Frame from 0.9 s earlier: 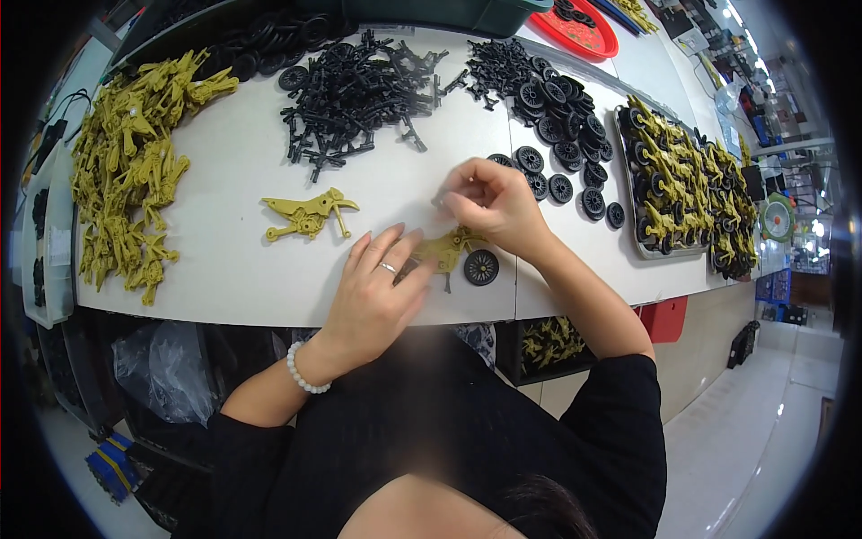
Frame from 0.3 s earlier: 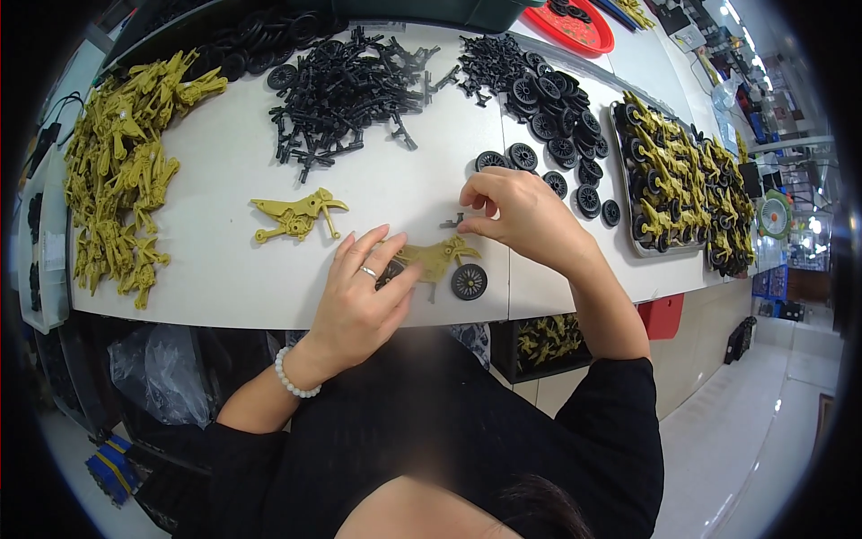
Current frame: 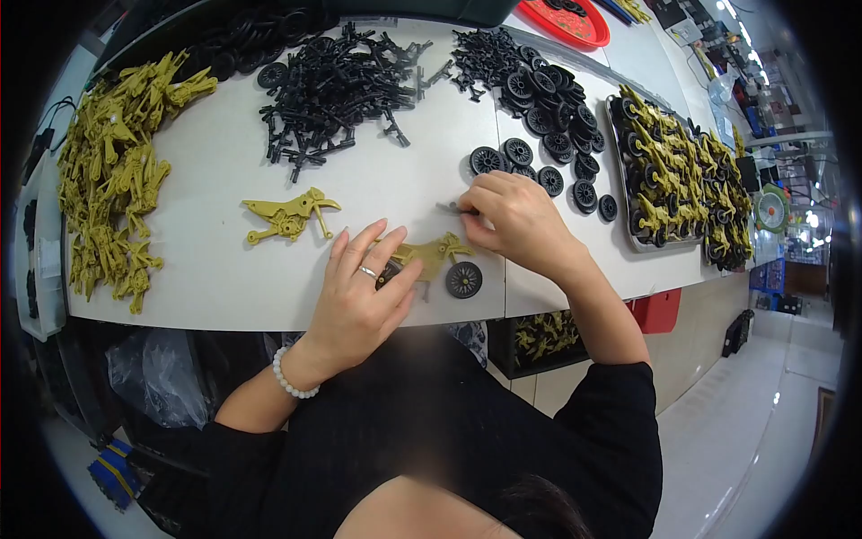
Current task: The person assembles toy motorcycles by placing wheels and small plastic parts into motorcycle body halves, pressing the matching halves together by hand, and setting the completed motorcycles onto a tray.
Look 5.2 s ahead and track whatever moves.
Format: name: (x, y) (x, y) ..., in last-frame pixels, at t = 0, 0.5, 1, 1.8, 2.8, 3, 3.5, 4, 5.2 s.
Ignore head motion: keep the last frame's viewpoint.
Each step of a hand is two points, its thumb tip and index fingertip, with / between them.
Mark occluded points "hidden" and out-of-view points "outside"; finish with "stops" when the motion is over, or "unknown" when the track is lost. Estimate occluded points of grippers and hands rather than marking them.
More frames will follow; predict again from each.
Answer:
black toy handlebar: (454, 208) (441, 231) (439, 232) (445, 232) (445, 232) (445, 232) (445, 232) (452, 239) (382, 197)
yellow motorcycle body half, outer side: (291, 214) (291, 214) (291, 214) (284, 224) (423, 261) (422, 262) (421, 263) (422, 265) (401, 241)
yellow motorcycle body half, inner side: (430, 255) (430, 255) (430, 255) (430, 255) hidden hidden hidden (426, 256) (398, 237)
black spoked front wheel: (463, 279) (463, 279) (463, 279) (463, 279) (463, 279) (463, 279) (463, 279) (481, 263) (483, 225)
black spoked rear wheel: (388, 272) (388, 272) (388, 272) (388, 272) hidden hidden hidden (385, 273) (406, 293)
small dark toy kickstand: (426, 290) (426, 290) (426, 290) (426, 290) (426, 290) (426, 290) (426, 290) (435, 287) (456, 273)
left hand: (401, 293)/(415, 264) (400, 291)/(413, 268) (395, 290)/(413, 264) (275, 248)/(269, 216) (394, 277)/(412, 247) (390, 275)/(409, 247) (395, 281)/(414, 252) (413, 282)/(408, 252) (411, 264)/(417, 249)
right hand: (468, 215)/(472, 202) (461, 226)/(457, 222) (463, 233)/(456, 219) (502, 236)/(498, 210) (483, 255)/(481, 231) (482, 256)/(482, 234) (439, 268)/(459, 243) (448, 275)/(459, 241) (447, 264)/(440, 222)

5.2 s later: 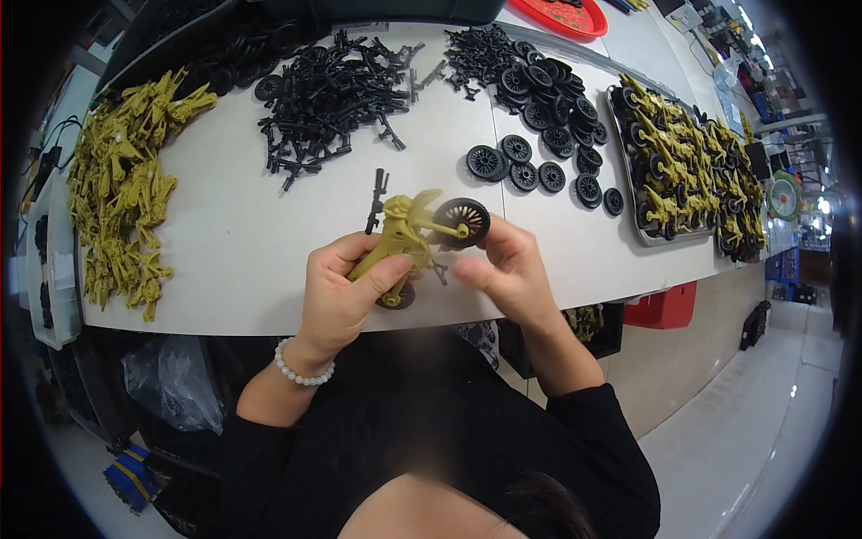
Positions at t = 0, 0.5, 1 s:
black toy handlebar: (376, 201) (360, 223) (353, 206)
black spoked front wheel: (461, 222) (462, 230) (452, 206)
black spoked rear wheel: (395, 294) (411, 285) (414, 270)
small dark toy kickstand: (439, 272) (444, 262) (448, 251)
left hand: (407, 265)/(413, 250) (401, 275)/(402, 242) (397, 255)/(407, 229)
right hand: (441, 263)/(434, 222) (418, 280)/(423, 247) (433, 285)/(454, 193)

